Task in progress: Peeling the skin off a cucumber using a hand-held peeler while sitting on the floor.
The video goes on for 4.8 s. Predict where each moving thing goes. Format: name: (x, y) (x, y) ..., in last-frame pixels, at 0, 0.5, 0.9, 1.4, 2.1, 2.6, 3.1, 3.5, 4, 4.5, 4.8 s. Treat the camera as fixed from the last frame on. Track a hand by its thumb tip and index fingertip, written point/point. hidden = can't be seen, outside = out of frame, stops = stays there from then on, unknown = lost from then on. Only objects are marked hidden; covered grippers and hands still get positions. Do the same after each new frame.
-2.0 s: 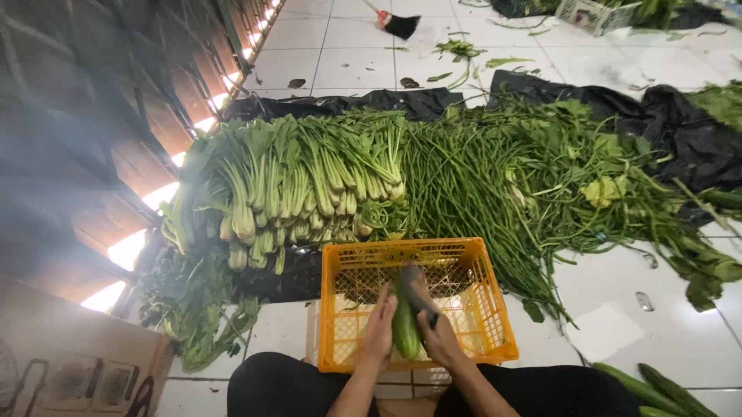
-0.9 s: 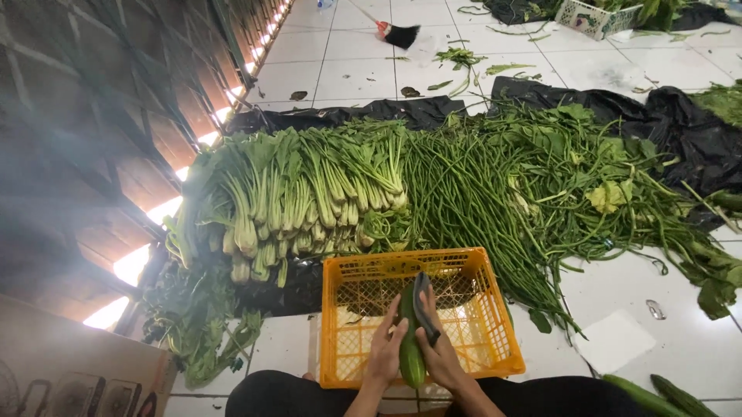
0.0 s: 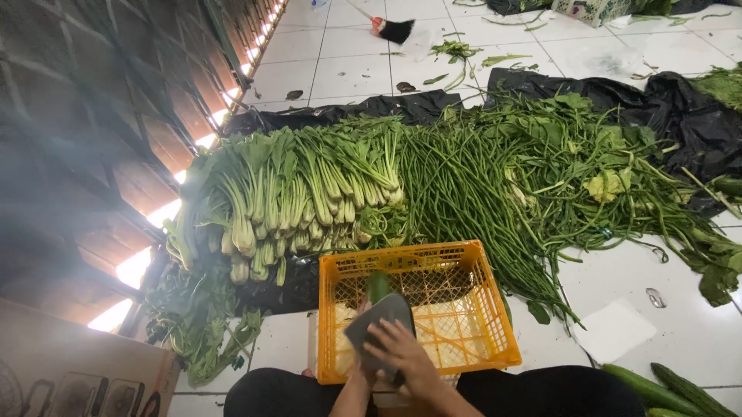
green cucumber: (380, 294) (381, 333) (386, 327) (377, 293) (378, 290) (396, 328) (365, 296) (395, 309) (404, 323) (404, 330) (408, 338)
dark gray folded cloth: (380, 330) (391, 312) (401, 301) (377, 328) (380, 323) (400, 301) (388, 313) (408, 301) (422, 295) (430, 297) (433, 294)
left hand: (369, 316)/(372, 298) (365, 307)/(385, 299) (376, 306)/(396, 300) (378, 309)/(390, 307) (371, 311)/(387, 305) (382, 312)/(384, 297) (361, 308)/(366, 298) (394, 318)/(391, 291) (399, 328)/(399, 296) (401, 331)/(408, 302) (404, 335)/(419, 309)
right hand: (374, 368)/(364, 346) (391, 343)/(380, 312) (402, 320)/(398, 288) (377, 365)/(362, 344) (383, 357)/(370, 337) (402, 318)/(396, 295) (389, 334)/(381, 310) (403, 320)/(401, 291) (411, 313)/(416, 282) (420, 312)/(430, 282) (435, 305)/(441, 280)

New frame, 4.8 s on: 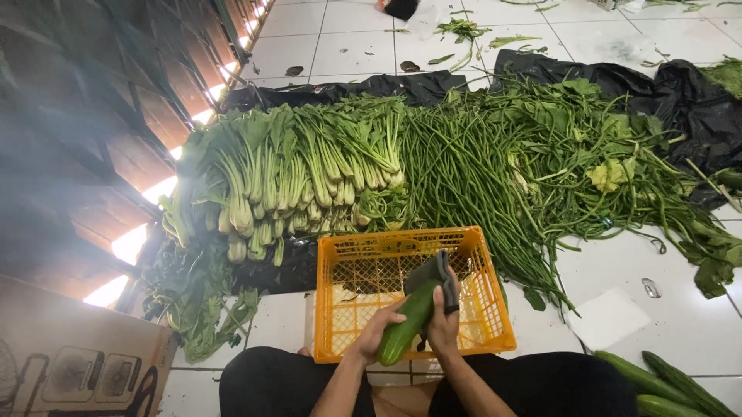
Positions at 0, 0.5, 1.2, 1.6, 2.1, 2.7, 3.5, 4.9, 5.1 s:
green cucumber: (408, 322) (397, 315) (371, 273) (371, 284) (401, 307) (374, 292) (417, 296) (390, 285) (415, 303)
dark gray folded cloth: (435, 279) (419, 279) (385, 299) (408, 289) (419, 286) (394, 302) (399, 312) (406, 295) (434, 289)
left hand: (404, 319)/(420, 293) (397, 305)/(408, 286) (361, 294)/(367, 279) (377, 291)/(366, 275) (393, 292)/(416, 284) (357, 286)/(381, 286) outside (392, 301)/(398, 279) (411, 313)/(416, 292)
right hand: (436, 290)/(444, 266) (415, 299)/(414, 272) (383, 328)/(371, 302) (406, 297)/(403, 276) (409, 305)/(410, 270) (397, 313)/(391, 286) (427, 292)/(429, 270) (400, 316)/(407, 278) (421, 302)/(439, 268)

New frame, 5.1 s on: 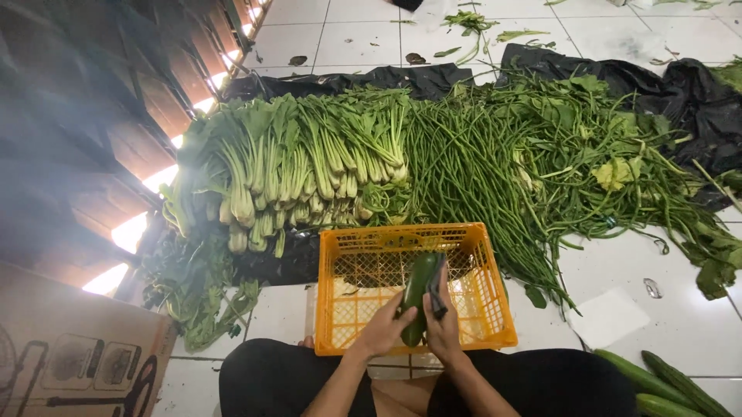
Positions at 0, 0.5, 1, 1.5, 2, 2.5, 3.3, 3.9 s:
green cucumber: (417, 298) (397, 289) (388, 286) (397, 295) (384, 284) (393, 290) stops
dark gray folded cloth: (437, 285) (410, 290) (403, 291) (418, 283) (395, 295) (413, 287) (407, 285) (405, 291)
left hand: (414, 308)/(419, 287) (393, 293)/(398, 273) (391, 294)/(393, 279) (394, 291)/(398, 277) (371, 281)/(385, 277) (401, 294)/(398, 275) (399, 292)/(394, 277) (387, 282)/(394, 280)
right hand: (424, 297)/(443, 264) (404, 307)/(405, 276) (396, 310)/(390, 286) (412, 296)/(414, 265) (388, 312)/(386, 281) (415, 297)/(410, 267) (406, 301)/(395, 274) (402, 301)/(391, 281)

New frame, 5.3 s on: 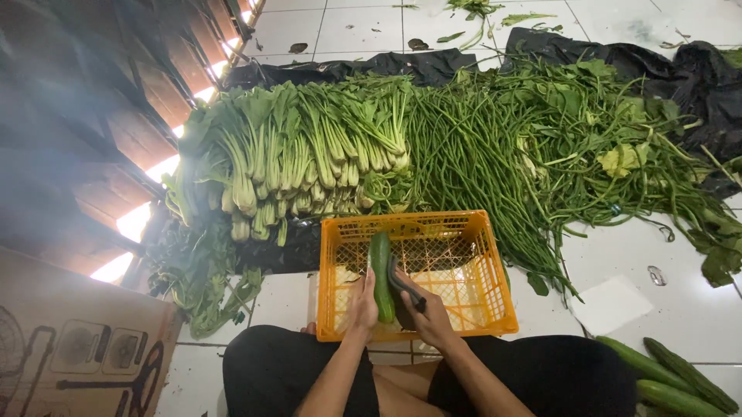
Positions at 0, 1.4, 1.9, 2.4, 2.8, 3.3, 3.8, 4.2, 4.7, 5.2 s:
green cucumber: (381, 277) (390, 282) (390, 280) (405, 289) (398, 286) (406, 296) stops
dark gray folded cloth: (405, 288) (408, 281) (408, 279) (431, 270) (422, 275) (438, 283) (440, 279) stops
left hand: (369, 274)/(380, 271) (381, 276)/(395, 270) (385, 271)/(395, 271) (404, 284)/(408, 291) (408, 281)/(406, 284) (406, 292)/(410, 299) (414, 297)/(409, 309) (411, 296)/(403, 305) (416, 298)/(409, 307) (418, 298)/(410, 310)
right hand: (401, 295)/(395, 274) (400, 294)/(397, 267) (399, 295)/(398, 264) (426, 275)/(426, 250) (413, 280)/(415, 254) (444, 264)/(449, 269) (439, 267)/(430, 258) stops

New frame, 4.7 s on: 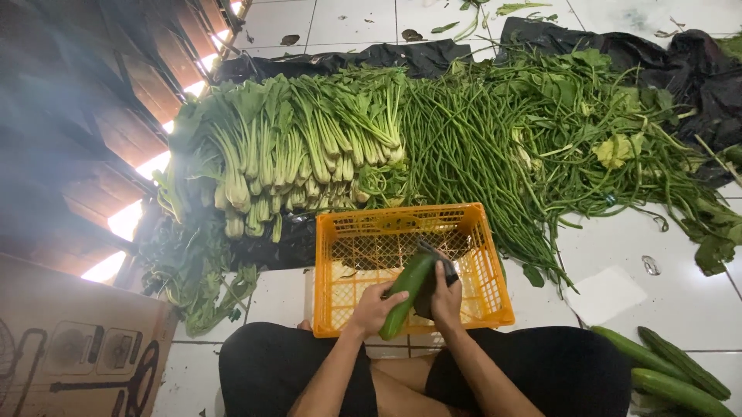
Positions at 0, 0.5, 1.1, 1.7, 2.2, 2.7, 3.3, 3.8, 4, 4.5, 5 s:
right hand: (437, 266)/(431, 259) (434, 262)/(430, 253) (436, 262)/(430, 252) (426, 264)/(426, 249) (435, 262)/(431, 267) (433, 261)/(430, 248) (428, 262)/(427, 248) (418, 265)/(423, 244) (426, 259)/(425, 240) stops

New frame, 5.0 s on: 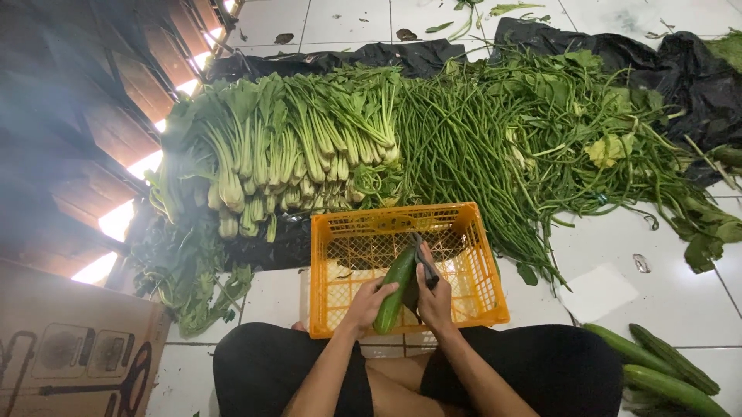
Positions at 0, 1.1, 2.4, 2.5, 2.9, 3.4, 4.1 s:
dark gray folded cloth: (422, 268) (424, 267) (424, 270) (424, 270) (424, 270) (422, 285) (409, 261)
right hand: (421, 263)/(421, 243) (421, 265)/(420, 244) (427, 253)/(412, 250) (424, 256)/(410, 255) (428, 253)/(410, 260) (421, 253)/(416, 262) (398, 282)/(399, 253)

